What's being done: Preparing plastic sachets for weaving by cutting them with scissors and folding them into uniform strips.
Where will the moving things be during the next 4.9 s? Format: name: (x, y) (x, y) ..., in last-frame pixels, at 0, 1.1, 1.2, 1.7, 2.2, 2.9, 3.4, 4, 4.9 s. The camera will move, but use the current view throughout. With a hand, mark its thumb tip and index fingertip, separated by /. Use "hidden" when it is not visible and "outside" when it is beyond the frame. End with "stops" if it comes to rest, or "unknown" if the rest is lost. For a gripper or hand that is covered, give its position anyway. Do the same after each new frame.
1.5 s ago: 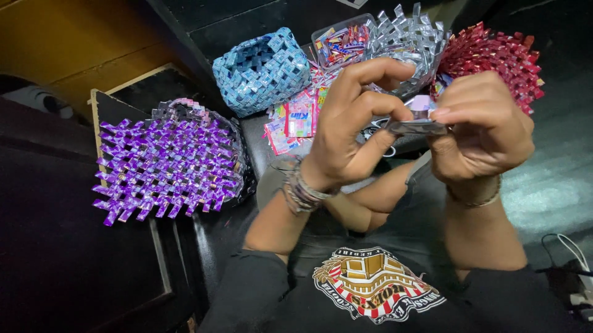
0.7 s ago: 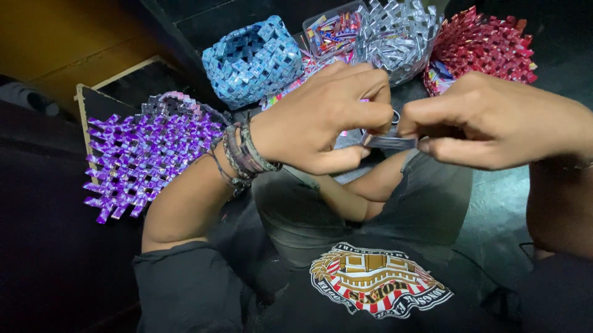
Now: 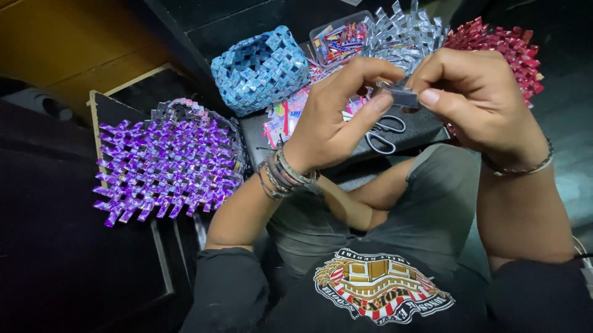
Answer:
silver folded sachet strip: (400, 95) (376, 67) (362, 58) (367, 84) (377, 89) (376, 93) (379, 87) (381, 91) (354, 85)
left hand: (386, 101)/(395, 82) (351, 73)/(357, 73) (345, 69)/(347, 67) (369, 95)/(352, 81) (359, 100)/(358, 89) (359, 102)/(361, 94) (368, 94)/(368, 85) (363, 92)/(361, 93) (354, 96)/(359, 80)
right hand: (430, 96)/(421, 99) (416, 51)/(411, 46) (405, 69)/(397, 46) (367, 95)/(371, 76) (392, 95)/(403, 72) (386, 99)/(396, 94) (380, 96)/(388, 80) (401, 82)/(395, 87) (368, 96)/(373, 90)

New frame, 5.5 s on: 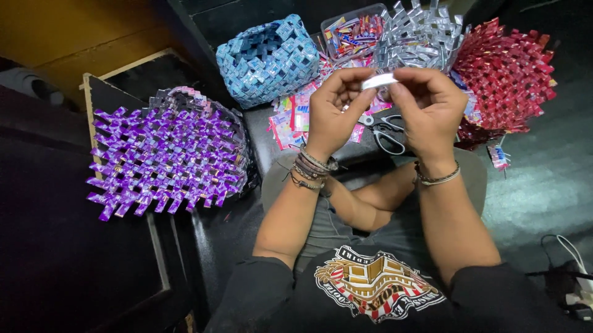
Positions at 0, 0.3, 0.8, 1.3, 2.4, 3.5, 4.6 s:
silver folded sachet strip: (379, 81) (381, 83) (377, 90) (380, 97) (381, 104) (379, 90) (364, 88)
left hand: (373, 90)/(370, 70) (369, 90)/(367, 81) (370, 92)/(372, 84) (371, 99)/(377, 95) (376, 100)/(377, 106) (368, 96)/(368, 91) (358, 88)/(364, 99)
right hand: (392, 84)/(398, 74) (392, 88)/(398, 83) (381, 91)/(387, 87) (387, 101)/(386, 99) (389, 107)/(389, 107) (380, 92)/(379, 92) (370, 91)/(374, 84)

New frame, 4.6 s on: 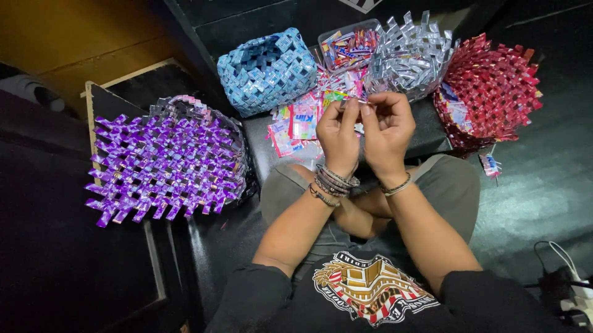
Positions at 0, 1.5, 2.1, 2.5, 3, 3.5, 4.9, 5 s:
pink plastic sachet: hidden (328, 143) (327, 142) (348, 99) (342, 112) (336, 104) (325, 99) (324, 99)
left hand: (354, 101)/(360, 111) (223, 108)/(227, 103) (243, 98)/(250, 99) (282, 96)/(288, 96) (323, 113)/(332, 117) (327, 113)/(327, 117) (318, 110)/(319, 121) (314, 107)/(318, 119)
right hand: (365, 104)/(369, 97) (345, 137)/(345, 133) (337, 142)/(343, 132) (350, 99)/(358, 113) (346, 101)/(361, 126) (346, 105)/(347, 99) (339, 109)/(342, 101) (338, 110)/(342, 104)

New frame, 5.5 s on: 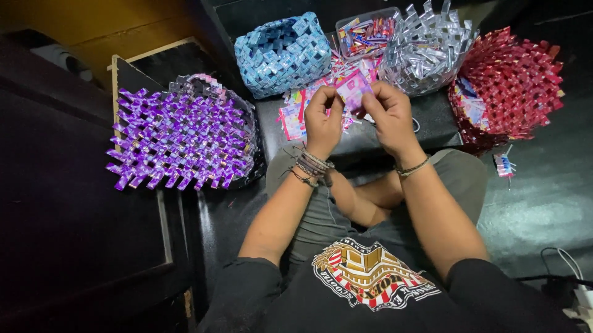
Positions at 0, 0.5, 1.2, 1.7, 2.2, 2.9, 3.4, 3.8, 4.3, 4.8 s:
pink plastic sachet: (353, 91) (357, 95) (342, 97) (347, 98) (356, 88) (379, 101) (382, 105) (384, 106) (387, 106) (351, 82)
black and white scissors: (376, 119) (376, 119) (376, 119) (377, 124) (416, 113) (434, 125) (433, 127) (434, 129) (434, 129) (401, 116)
left hand: (340, 94)/(345, 103) (350, 101)/(352, 110) (346, 100)/(352, 109) (351, 105)/(356, 113) (362, 96)/(358, 105) (385, 115)/(372, 125) (386, 119)/(365, 128) (389, 120)/(375, 129) (394, 121)/(369, 128) (352, 92)/(356, 91)
right hand: (363, 94)/(362, 108) (361, 103)/(361, 117) (386, 119)/(389, 107) (390, 141)/(389, 118) (421, 144)/(417, 107) (446, 168)/(432, 120) (444, 166)/(430, 122) (443, 166)/(433, 125) (441, 166)/(433, 126) (402, 139)/(409, 114)

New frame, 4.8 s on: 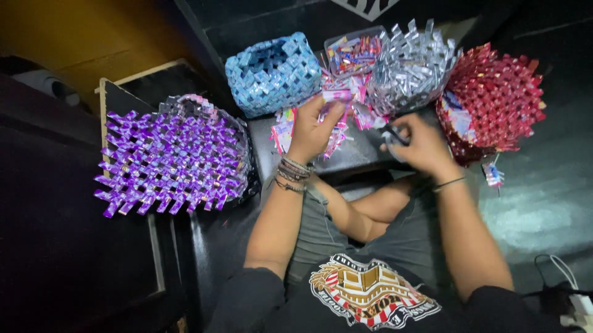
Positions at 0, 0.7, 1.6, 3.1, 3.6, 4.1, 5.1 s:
pink plastic sachet: (338, 98) (357, 106) (359, 112) (341, 112) (360, 108) (370, 114) (380, 116)
black and white scissors: (388, 129) (366, 136) (366, 136) (373, 128) (421, 131) stops
left hand: (340, 108)/(343, 107) (347, 113)/(360, 121) (351, 136)/(369, 104) (351, 112)/(352, 124) (364, 121)/(362, 125) (371, 130)/(365, 135) (382, 130)/(360, 138)
right hand: (391, 150)/(396, 126) (383, 112)/(377, 101) (363, 125)/(365, 125) (387, 147)/(391, 125) (431, 165)/(419, 124) (429, 170)/(416, 129) (427, 166)/(417, 130)

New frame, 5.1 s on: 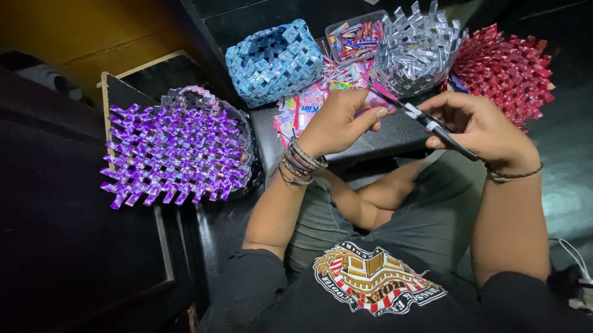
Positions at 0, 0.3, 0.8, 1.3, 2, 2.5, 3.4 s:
pink plastic sachet: (380, 98) (380, 99) (336, 88) (344, 84) (354, 78) (343, 99) (367, 75)
black and white scissors: (422, 117) (422, 116) (372, 115) (360, 117) stops
left hand: (382, 113)/(360, 122) (382, 111)/(383, 114) (346, 92)/(348, 91) (353, 96)/(353, 85) (341, 92)/(347, 80) (345, 91)/(334, 84) (355, 86)/(352, 72)
right hand: (430, 149)/(419, 112) (428, 146)/(420, 111) (379, 134)/(385, 114) (362, 94)/(358, 81) (367, 82)/(365, 89) (341, 126)/(351, 109) (379, 85)/(378, 70)

